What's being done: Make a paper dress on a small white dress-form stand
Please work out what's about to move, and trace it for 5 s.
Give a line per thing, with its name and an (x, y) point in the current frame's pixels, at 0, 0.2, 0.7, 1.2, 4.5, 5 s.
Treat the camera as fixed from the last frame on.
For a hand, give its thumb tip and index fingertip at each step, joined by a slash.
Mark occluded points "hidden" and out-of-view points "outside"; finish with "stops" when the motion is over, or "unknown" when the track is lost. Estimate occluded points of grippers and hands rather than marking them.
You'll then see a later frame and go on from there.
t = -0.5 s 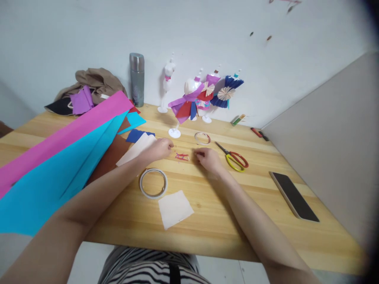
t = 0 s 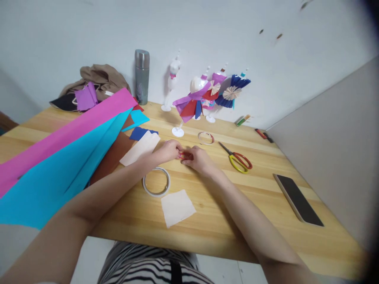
large creased cream paper sheet: (141, 148) (141, 148) (141, 148) (141, 148) (181, 152) (177, 143)
right hand: (184, 162)/(181, 157) (183, 158)/(180, 160) (187, 158)/(181, 161) (184, 157)/(182, 159) (215, 169)/(203, 151) (175, 136)/(178, 140)

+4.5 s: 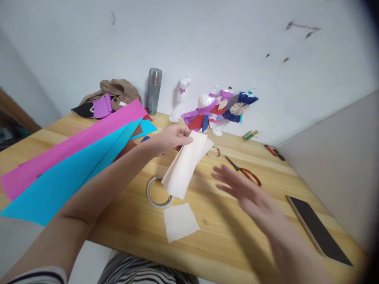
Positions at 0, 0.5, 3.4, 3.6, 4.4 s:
large creased cream paper sheet: (187, 163) (182, 154) (185, 155) (185, 155) (180, 160)
left hand: (191, 140)/(186, 141) (186, 141)/(183, 136) (177, 144)/(180, 138) (180, 141)/(181, 137) (197, 148)/(194, 145)
right hand: (219, 184)/(208, 165) (181, 147)/(184, 152) (197, 145)/(197, 140) (192, 144)/(192, 140) (183, 151)/(183, 147)

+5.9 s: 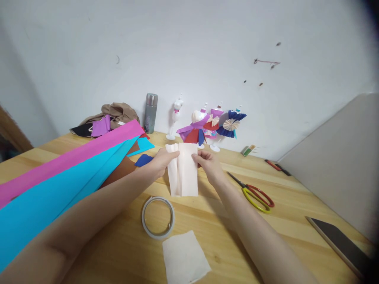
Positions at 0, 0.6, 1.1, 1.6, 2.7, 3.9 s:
large creased cream paper sheet: (183, 170) (156, 157) (121, 167) (116, 165) stops
white tape roll: (158, 217) (158, 217) (158, 214) (161, 223) (174, 189) (175, 176)
small dark blue paper: (144, 160) (144, 160) (144, 160) (154, 166) (150, 136) (161, 173)
left hand: (182, 153)/(181, 150) (167, 140)/(167, 140) (142, 150)/(143, 144) (158, 162)/(157, 160) (156, 128)/(152, 130) (171, 163)/(174, 165)
right hand: (191, 154)/(195, 159) (184, 160)/(186, 165) (162, 199)/(168, 200) (163, 204)/(164, 203) (178, 176)/(182, 179) (181, 167)/(189, 171)

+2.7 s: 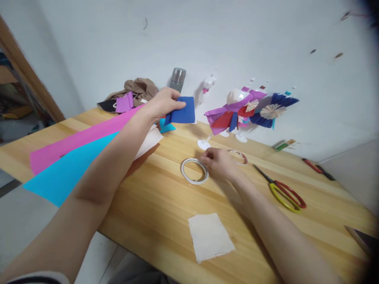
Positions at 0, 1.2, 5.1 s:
white tape roll: (194, 171) (198, 158) (210, 163)
small dark blue paper: (182, 110) (183, 152) (183, 152)
large turquoise paper sheet: (77, 165) (77, 165) (93, 170)
left hand: (184, 105)/(180, 107) (194, 145)/(196, 148) (160, 135)/(149, 132)
right hand: (199, 159)/(204, 162) (207, 149)/(213, 155) unknown

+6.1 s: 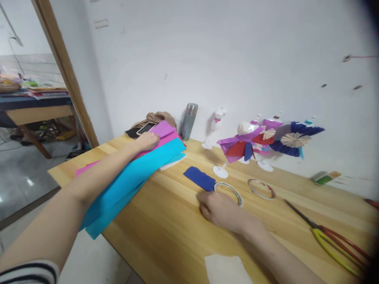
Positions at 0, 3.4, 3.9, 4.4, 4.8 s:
purple paper piece: (162, 130) (164, 135) (168, 134) (215, 113) (212, 173)
large turquoise paper sheet: (130, 181) (130, 193) (114, 196) stops
left hand: (159, 141)/(158, 143) (159, 153)/(158, 148) (165, 127)/(162, 125) (198, 111)/(202, 106) (198, 162)/(200, 161)
right hand: (207, 204)/(206, 211) (203, 203)/(204, 211) (203, 203)/(204, 209) (200, 204)/(204, 209) (205, 196)/(199, 190)

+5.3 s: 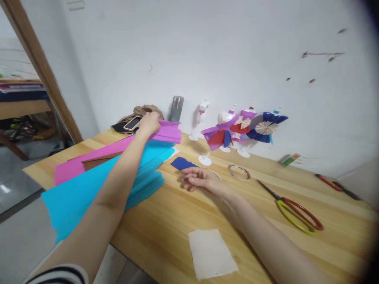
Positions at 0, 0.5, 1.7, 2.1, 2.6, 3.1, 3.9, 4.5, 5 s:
large creased cream paper sheet: (175, 153) (175, 153) (175, 153) (181, 132) (250, 140) (251, 146) (248, 135) (255, 142) (247, 144)
purple paper piece: (166, 132) (157, 138) stops
large turquoise paper sheet: (98, 188) (122, 184) (122, 185) (121, 168) stops
left hand: (156, 126)/(158, 124) (166, 160)/(166, 154) (164, 157)/(161, 154) (170, 133)/(167, 140) (227, 141)/(219, 147) (230, 140)/(225, 147) (219, 132)/(216, 134) (225, 124)/(238, 140) (221, 143)/(227, 134)
right hand: (186, 179)/(180, 173) (179, 195)/(177, 190) (180, 195)/(176, 192) (178, 193)/(174, 190) (233, 141)/(236, 132) (236, 144)/(246, 147) (253, 142)/(252, 138) (248, 141)/(248, 141) (245, 142)/(245, 145)

